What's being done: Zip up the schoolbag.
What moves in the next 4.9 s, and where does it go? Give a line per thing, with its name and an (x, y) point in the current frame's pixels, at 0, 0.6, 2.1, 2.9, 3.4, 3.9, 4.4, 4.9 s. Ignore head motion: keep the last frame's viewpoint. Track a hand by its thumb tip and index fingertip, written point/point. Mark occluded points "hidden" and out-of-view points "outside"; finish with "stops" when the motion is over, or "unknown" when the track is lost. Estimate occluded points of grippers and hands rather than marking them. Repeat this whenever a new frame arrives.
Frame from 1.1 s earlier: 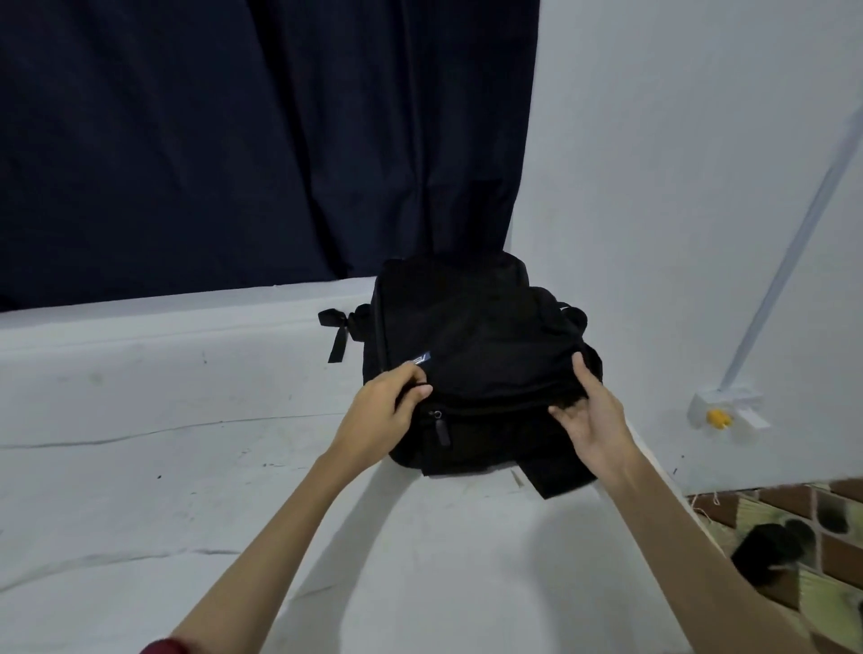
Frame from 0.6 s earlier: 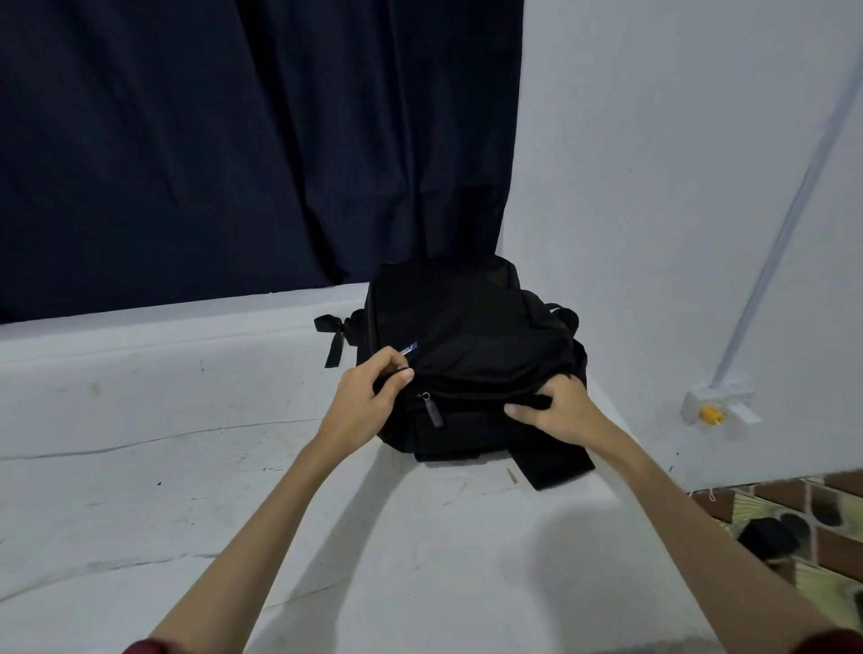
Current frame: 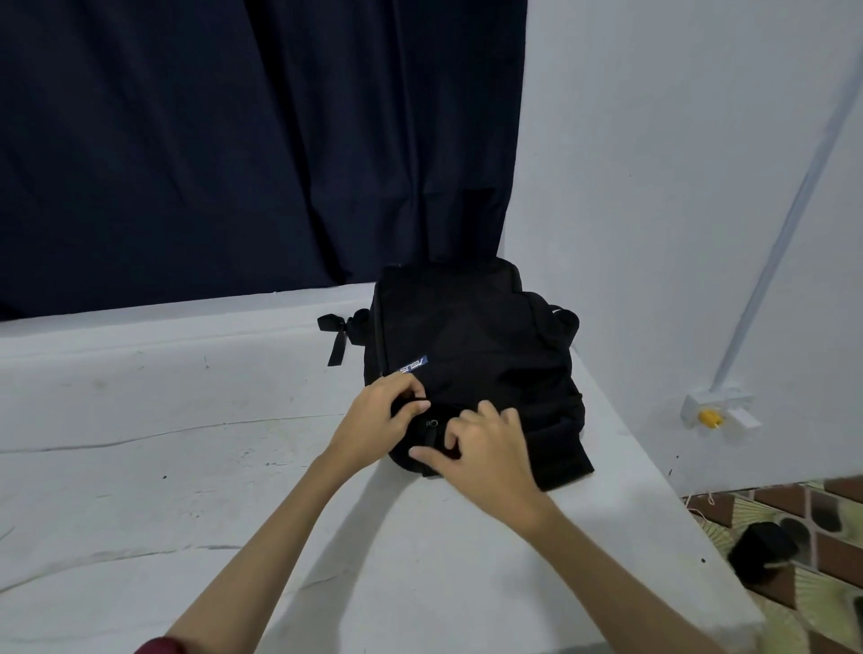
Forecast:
black backpack: (472, 364) (468, 363) (469, 362) (465, 374) (462, 387) (459, 366) (399, 346) (215, 251)
left hand: (423, 400)/(420, 402) (395, 412)/(402, 404) (570, 383)/(546, 381) (550, 332)/(531, 322) (542, 333)/(531, 338) (403, 442)/(390, 415) (298, 313)/(293, 340) (75, 101)/(72, 139)
right hand: (416, 445)/(454, 461) (461, 415)/(478, 433) (590, 364)/(596, 373) (561, 292)/(561, 302) (547, 300)/(540, 293) (565, 379)/(537, 373) (447, 325)/(441, 318) (291, 148)/(269, 131)

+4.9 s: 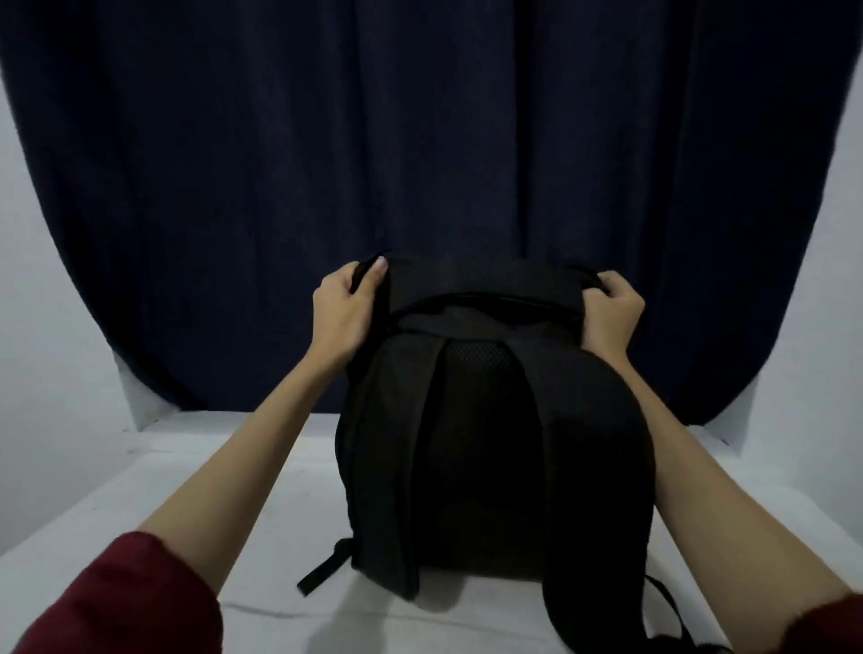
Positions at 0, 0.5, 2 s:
black backpack: (488, 425) (451, 406) (439, 411)
left hand: (381, 257)/(370, 293) (361, 298)/(365, 311) (393, 297)/(393, 272)
right hand: (586, 309)/(583, 296) (545, 286)/(541, 285) (483, 272)/(485, 279)

